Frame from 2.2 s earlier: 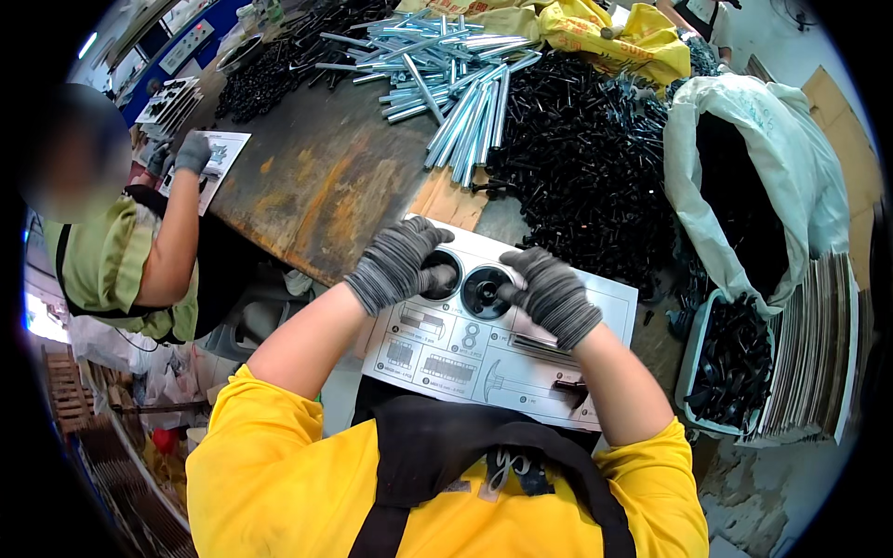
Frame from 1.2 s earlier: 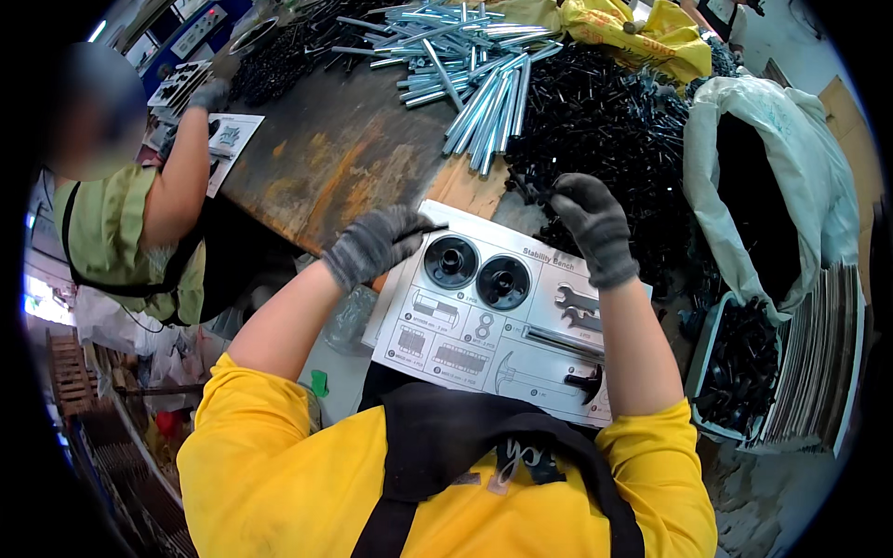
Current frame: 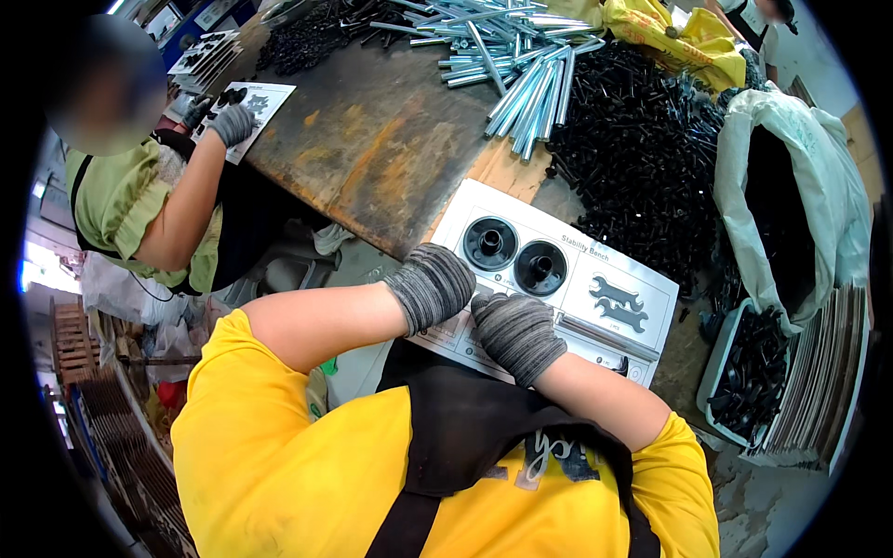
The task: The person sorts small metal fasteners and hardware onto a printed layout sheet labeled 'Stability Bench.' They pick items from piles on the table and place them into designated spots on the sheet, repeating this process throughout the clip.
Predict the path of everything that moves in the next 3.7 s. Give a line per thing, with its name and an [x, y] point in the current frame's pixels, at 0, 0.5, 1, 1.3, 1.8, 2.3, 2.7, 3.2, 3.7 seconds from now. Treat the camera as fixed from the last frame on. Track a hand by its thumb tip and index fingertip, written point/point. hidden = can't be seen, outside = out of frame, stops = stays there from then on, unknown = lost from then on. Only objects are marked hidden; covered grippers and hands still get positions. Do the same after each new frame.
long black bolt: [457, 280] [468, 281] [476, 287] stops
left hand: [446, 280]/[438, 280] [443, 280]/[450, 269] [454, 301]/[463, 275] [495, 223]/[503, 196] [566, 207]/[587, 201] [551, 194]/[561, 191] [565, 211]/[576, 198] [564, 196]/[569, 187] [441, 301]/[449, 293]
right hand: [490, 316]/[491, 308] [498, 328]/[504, 316] [491, 313]/[498, 294] [601, 233]/[610, 213] [641, 228]/[637, 210] [623, 224]/[617, 215] [603, 232]/[599, 224] [618, 196]/[614, 187] [597, 209]/[597, 205]

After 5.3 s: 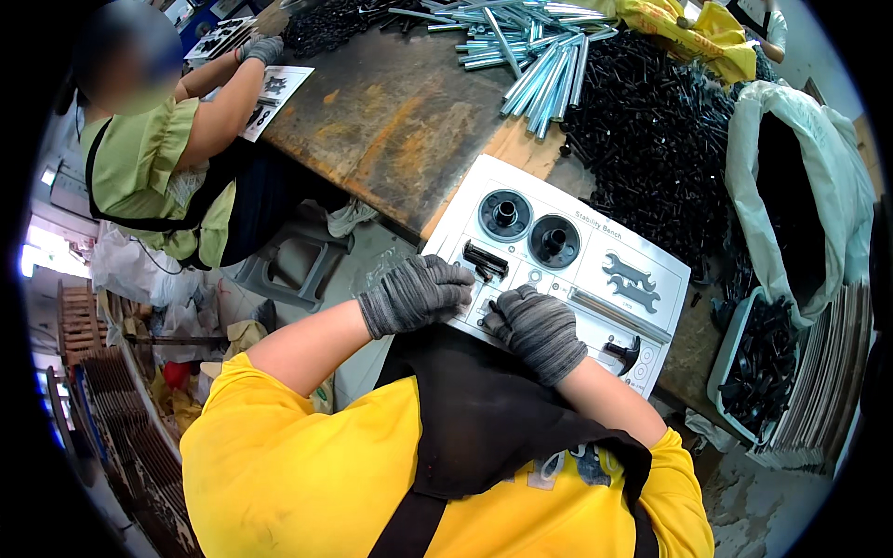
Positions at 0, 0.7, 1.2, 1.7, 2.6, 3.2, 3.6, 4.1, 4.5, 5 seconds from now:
printed layout sheet: [550, 279] [550, 279] [550, 279] [550, 279] [550, 279] [550, 279] [550, 279] [557, 283] [555, 279] [518, 255]
bunch of short black bolts: [465, 306] [494, 301] [500, 302] [484, 292] [464, 299] [459, 296] [453, 297] [273, 142] stops
left hand: [456, 307]/[468, 291] [486, 302]/[489, 285] [476, 292]/[487, 285] [472, 292]/[478, 274] [456, 310]/[472, 282] [458, 309]/[470, 280] [486, 278]/[496, 252] [415, 296]/[416, 261] [415, 290]/[419, 273] [366, 232]/[373, 227]
right hand: [488, 317]/[507, 309] [507, 312]/[521, 302] [513, 314]/[526, 304] [508, 301]/[522, 293] [466, 311]/[481, 302] [483, 324]/[482, 302] [606, 341]/[609, 320] [663, 357]/[671, 335] [668, 353]/[673, 327] [631, 351]/[630, 315]

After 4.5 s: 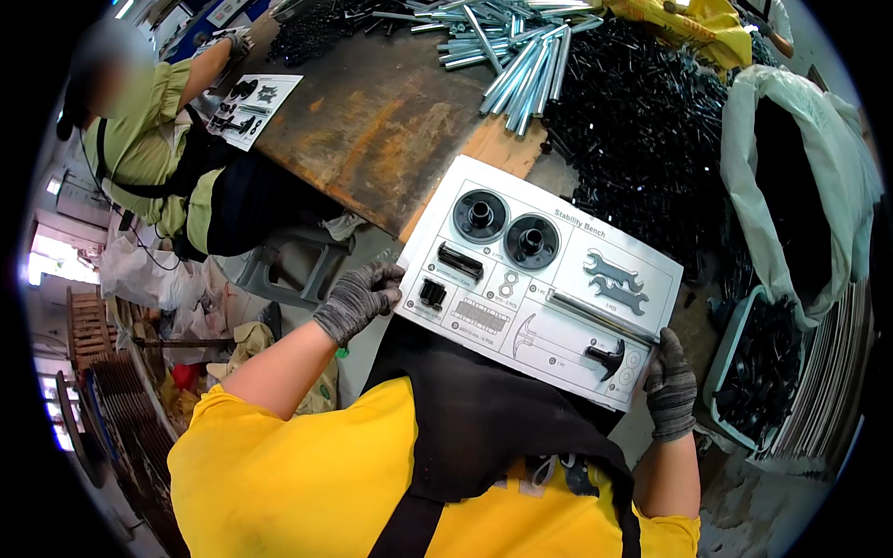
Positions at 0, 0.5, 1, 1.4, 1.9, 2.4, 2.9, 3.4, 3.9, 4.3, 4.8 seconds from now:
printed layout sheet: [537, 282] [499, 258] [390, 198] [340, 163] [329, 156] stops
stack of printed layout sheets: hidden hidden [464, 234] [464, 234] [464, 234] [502, 261] [543, 286] [546, 297] [572, 308] [563, 304] [563, 304]
left hand: [398, 294]/[403, 277] [351, 238]/[360, 232] [297, 217]/[315, 209] [307, 214]/[322, 209] [336, 234]/[351, 215] [357, 269]/[368, 247] [390, 266]/[379, 233] [419, 262]/[405, 225] [509, 290]/[528, 251] [552, 280]/[574, 246] [523, 114]/[507, 93]
right hand: [660, 358]/[665, 331] [618, 355]/[617, 319] [490, 285]/[483, 246] [408, 226]/[398, 197] [474, 238]/[470, 205] [588, 340]/[622, 297] [636, 349]/[660, 323] [634, 363]/[662, 337] [690, 281]/[706, 264] [701, 269]/[711, 258] [617, 378]/[632, 361]

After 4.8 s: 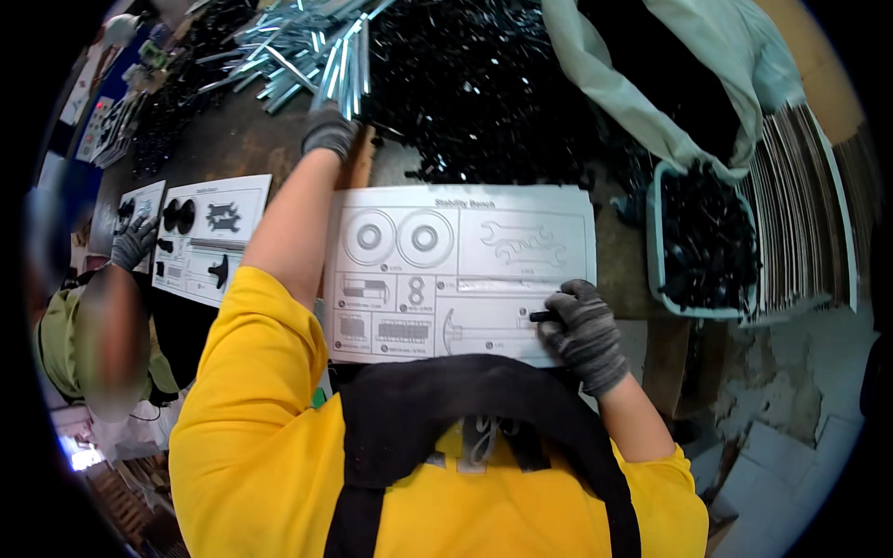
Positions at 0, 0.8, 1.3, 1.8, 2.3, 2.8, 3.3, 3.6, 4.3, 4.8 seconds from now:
silver metal rod: hidden [528, 275] [520, 284] [523, 289] [524, 294] [527, 293] [520, 289] stops
flat metal wrench: hidden hidden hidden hidden hidden hidden [512, 213] [489, 210] [516, 235] [521, 239]
flat metal wrench: hidden hidden hidden hidden hidden hidden [545, 187] [547, 230] [525, 257] [531, 254]
left hand: [356, 117]/[336, 105] [494, 283]/[491, 269] [461, 293]/[466, 275] [464, 291]/[469, 265] [465, 294]/[470, 269] [468, 287]/[472, 270] [517, 223]/[521, 217] [492, 201]/[496, 193] [486, 240]/[497, 227] [484, 241]/[497, 222]
right hand: [548, 321]/[553, 299] [588, 301]/[595, 280] [587, 295]/[589, 278] [604, 155]/[602, 136] [582, 84]/[599, 73] [600, 105]/[612, 104] [546, 221]/[539, 213] [559, 247]/[557, 234] [546, 263]/[551, 247] [565, 230]/[568, 210]

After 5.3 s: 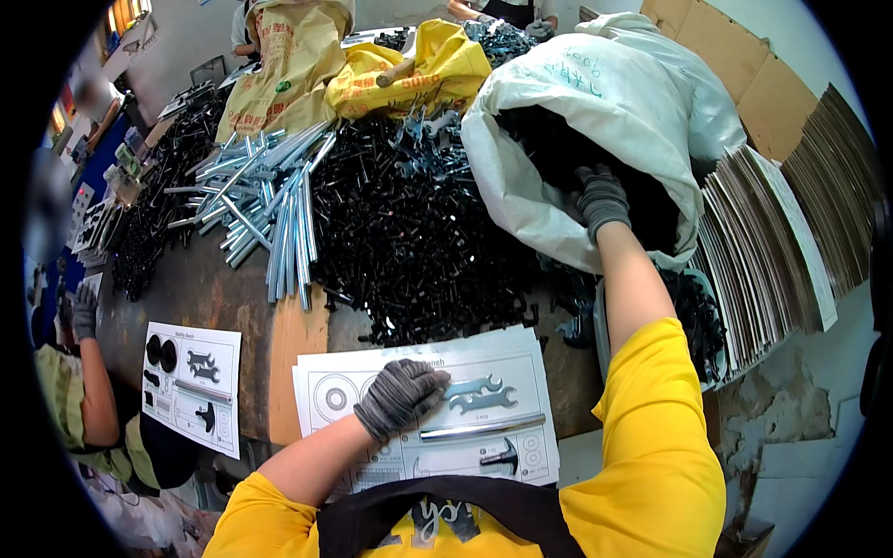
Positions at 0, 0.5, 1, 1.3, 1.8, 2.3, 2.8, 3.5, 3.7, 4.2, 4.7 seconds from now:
black plastic disc: hidden hidden [431, 335] [339, 379] [341, 399] stops
black plastic disc: hidden hidden [440, 318] [392, 393] [382, 400] stops
long black bolt: hidden hidden hidden hidden hidden hidden [302, 332] [327, 434] [328, 433] [334, 428] [342, 435]
long black bolt: hidden hidden hidden hidden hidden hidden [348, 315] [361, 446] [362, 444] [348, 444] [343, 446]
left hand: [438, 394]/[444, 380] [439, 395]/[447, 381] [414, 352]/[415, 323] [335, 376]/[334, 348] [346, 403]/[345, 378] [346, 306]/[345, 292] [307, 342]/[301, 330] [319, 442]/[311, 437] [325, 438]/[317, 435] [328, 438]/[326, 429] [337, 442]/[334, 428]
right hand: [573, 192]/[578, 171] [591, 166]/[596, 163] [459, 308]/[450, 299] [402, 374]/[402, 361] [394, 404]/[390, 380] [372, 298]/[365, 280] [370, 321]/[364, 310] [393, 460]/[378, 438] [387, 451]/[381, 434] [371, 452]/[372, 436] [368, 453]/[366, 436]

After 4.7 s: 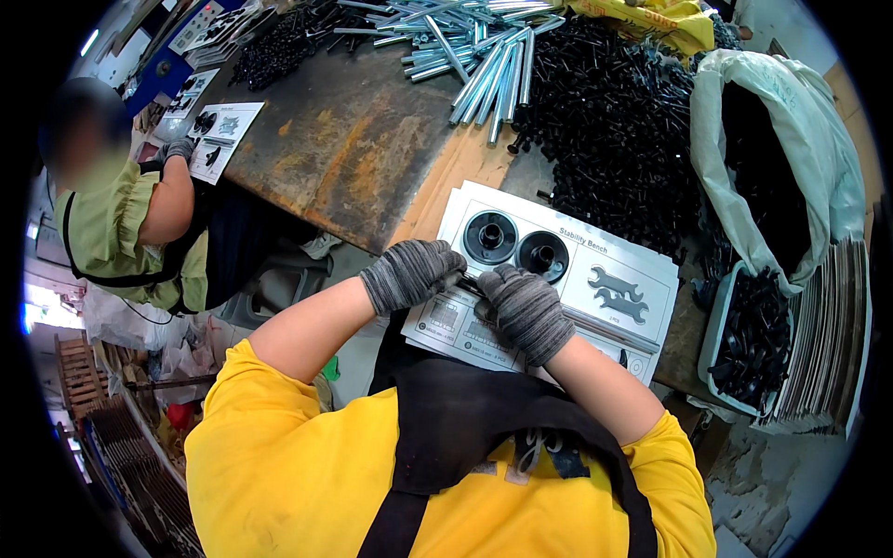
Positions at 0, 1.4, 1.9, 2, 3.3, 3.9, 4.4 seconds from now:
left hand: [455, 284]/[458, 269] [545, 175]/[547, 165] [526, 171]/[524, 166] [517, 179]/[516, 173] [430, 330]/[446, 301] [436, 331]/[450, 312] [443, 335]/[457, 311]
right hand: [484, 309]/[491, 290] [571, 214]/[569, 202] [558, 255]/[558, 246] [551, 262]/[551, 252] [457, 323]/[458, 306] [481, 339]/[478, 323] [468, 342]/[467, 331]

